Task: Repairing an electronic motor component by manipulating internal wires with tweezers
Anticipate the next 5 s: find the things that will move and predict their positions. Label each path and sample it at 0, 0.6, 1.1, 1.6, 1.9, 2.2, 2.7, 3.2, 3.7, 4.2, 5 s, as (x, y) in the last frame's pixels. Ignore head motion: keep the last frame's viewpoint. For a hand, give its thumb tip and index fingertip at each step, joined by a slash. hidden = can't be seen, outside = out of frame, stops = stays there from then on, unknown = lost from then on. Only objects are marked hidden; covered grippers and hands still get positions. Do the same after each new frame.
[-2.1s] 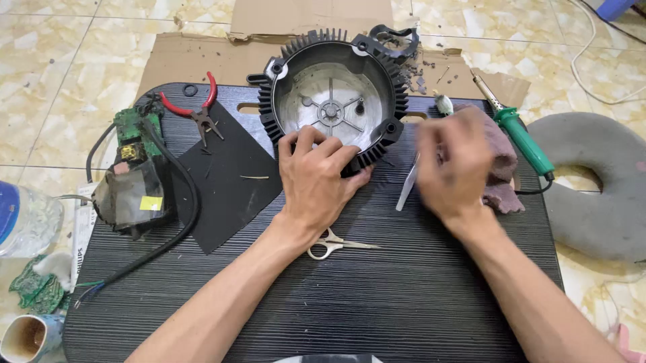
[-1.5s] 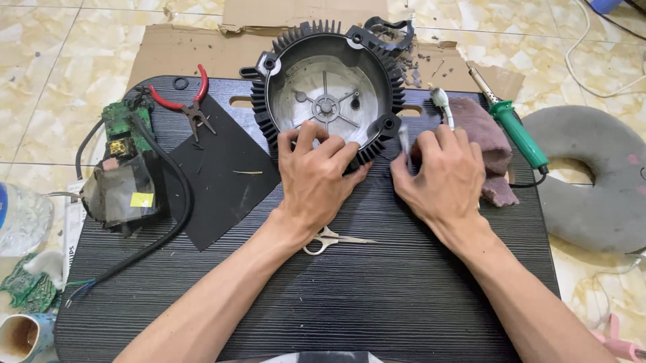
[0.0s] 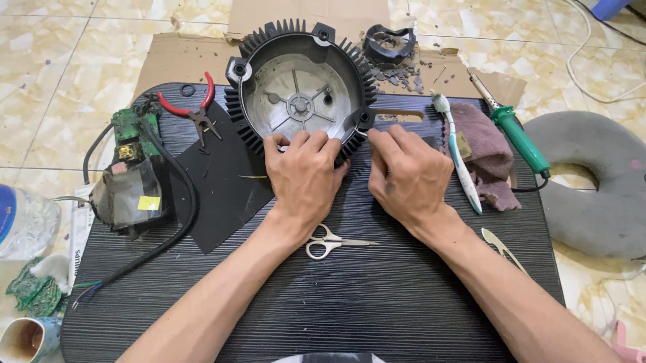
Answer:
metal tweezers: (364, 134) (362, 137) (364, 141) (362, 141) (361, 142) (358, 144) (360, 141) (362, 137) (357, 146) (361, 139) (397, 134)
right hand: (379, 142)/(368, 141) (371, 144)/(373, 140) (372, 148)/(376, 150) (367, 150)/(374, 156) (367, 150)/(373, 154) (363, 153)/(370, 159) (364, 152)/(369, 158) (368, 145)/(373, 152) (362, 154)/(369, 159) (368, 145)/(374, 154) (391, 156)/(384, 118)

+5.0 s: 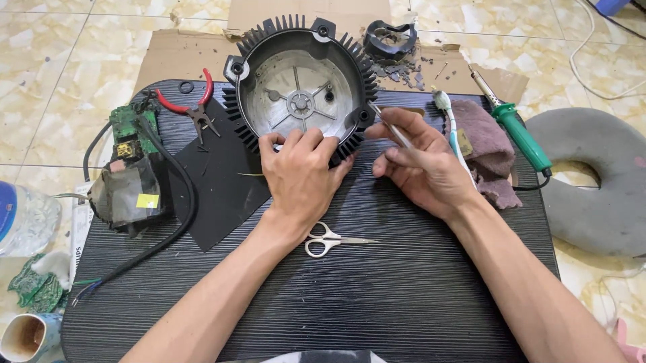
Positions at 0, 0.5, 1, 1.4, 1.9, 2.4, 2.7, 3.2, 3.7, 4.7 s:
round black finned motor housing: (300, 95) (300, 95) (301, 95) (302, 95) (312, 91) stops
metal tweezers: (396, 132) (403, 144) (403, 123) (406, 114) (380, 123) (384, 125) (381, 128) (380, 132) (377, 131) (383, 131)
left hand: (351, 158)/(335, 148) (347, 162)/(335, 147) (348, 162)/(334, 152) (340, 167)/(323, 152) (278, 116)/(250, 66) (282, 117)/(254, 63) (277, 120)/(251, 68) (278, 121)/(245, 70) (280, 120)/(244, 71) (282, 124)/(239, 77)
right hand: (390, 155)/(383, 116) (383, 136)/(381, 129) (371, 126)/(384, 117) (368, 126)/(379, 112) (339, 145)/(347, 130) (341, 146)/(349, 134) (336, 146)/(344, 137) (341, 145)/(350, 138) (340, 144)/(347, 137) (347, 142)/(358, 134)

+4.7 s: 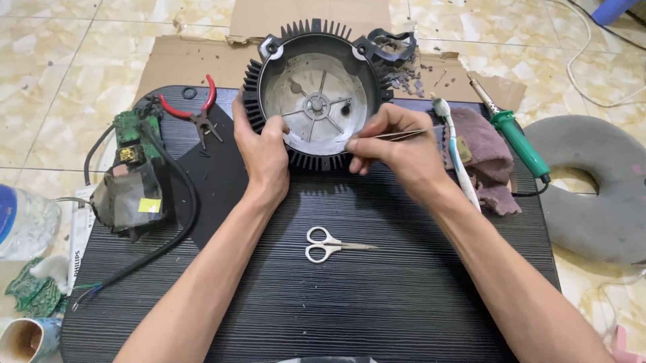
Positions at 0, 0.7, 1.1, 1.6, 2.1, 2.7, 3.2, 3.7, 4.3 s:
metal tweezers: (386, 136) (402, 131) (409, 126) (406, 127) (403, 138) (415, 128) (405, 132) (385, 148) (381, 156)
left hand: (285, 128)/(244, 81) (283, 127)/(243, 83) (284, 127)/(244, 83) (285, 126)/(248, 84) (283, 120)/(249, 98) (279, 122)/(266, 73) (275, 127)/(250, 73) (276, 134)/(243, 82) (278, 134)/(241, 84)
right hand: (350, 147)/(360, 139) (371, 139)/(386, 135) (378, 131)/(390, 126) (379, 139)/(384, 126) (376, 141)/(381, 132) (388, 135)/(398, 131) (367, 147)/(374, 137) (350, 152)/(358, 144) (344, 155)/(352, 149)

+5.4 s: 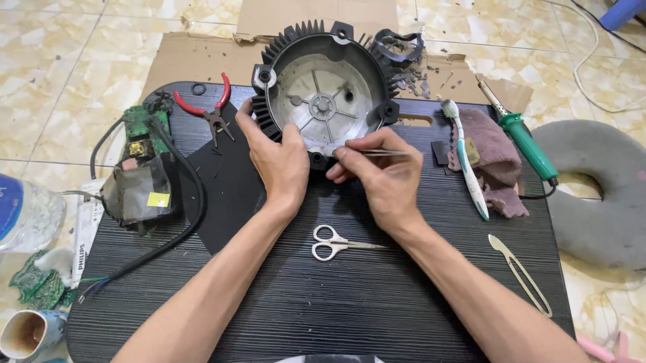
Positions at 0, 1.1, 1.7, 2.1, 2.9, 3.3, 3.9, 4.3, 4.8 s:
metal tweezers: (373, 152) (391, 132) (408, 129) (426, 113) (409, 127) (429, 115) (371, 151) (414, 144) (368, 150)
left hand: (285, 130)/(248, 98) (284, 132)/(248, 95) (285, 132)/(249, 95) (284, 130)/(248, 90) (285, 128)/(254, 90) stops
right hand: (338, 149)/(347, 145) (352, 143)/(359, 136) (371, 138)/(381, 132) (390, 121)/(401, 113) (378, 137)/(386, 129) (397, 124)/(405, 116) (335, 152)/(342, 146) (378, 144)/(388, 140) (331, 153)/(338, 146)

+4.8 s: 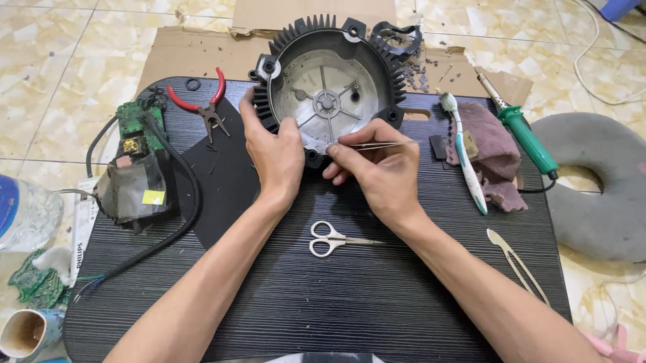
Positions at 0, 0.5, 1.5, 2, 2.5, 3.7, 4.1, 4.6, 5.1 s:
metal tweezers: (367, 146) (395, 147) (431, 128) (406, 131) (428, 120) (416, 124) (396, 133) (419, 125) (397, 128)
left hand: (284, 125)/(252, 86) (283, 125)/(252, 84) (282, 120)/(255, 77) (285, 123)/(259, 75) (287, 124)/(263, 73) (285, 123)/(261, 73) (285, 120)/(263, 70) (287, 121)/(268, 68) (290, 122)/(270, 70)
right hand: (330, 149)/(337, 142) (359, 148)/(368, 143) (392, 132)/(406, 126) (369, 147)/(377, 136) (393, 134)/(401, 124) (389, 134)/(396, 127) (357, 148)/(363, 139) (386, 134)/(396, 126) (358, 147)/(363, 136)

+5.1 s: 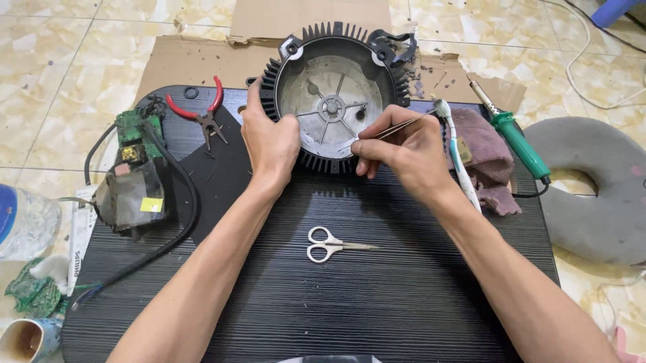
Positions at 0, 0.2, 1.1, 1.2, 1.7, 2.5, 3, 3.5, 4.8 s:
metal tweezers: (392, 129) (395, 135) (421, 122) (417, 122) (405, 125) (414, 125) (421, 122) (403, 137) (408, 120)
right hand: (353, 149)/(358, 138) (361, 149)/(367, 140) (392, 132)/(397, 120) (389, 133)/(396, 121) (375, 139)/(382, 128) (385, 133)/(393, 123) (386, 132)/(395, 122) (364, 147)/(370, 139) (380, 131)/(390, 122)

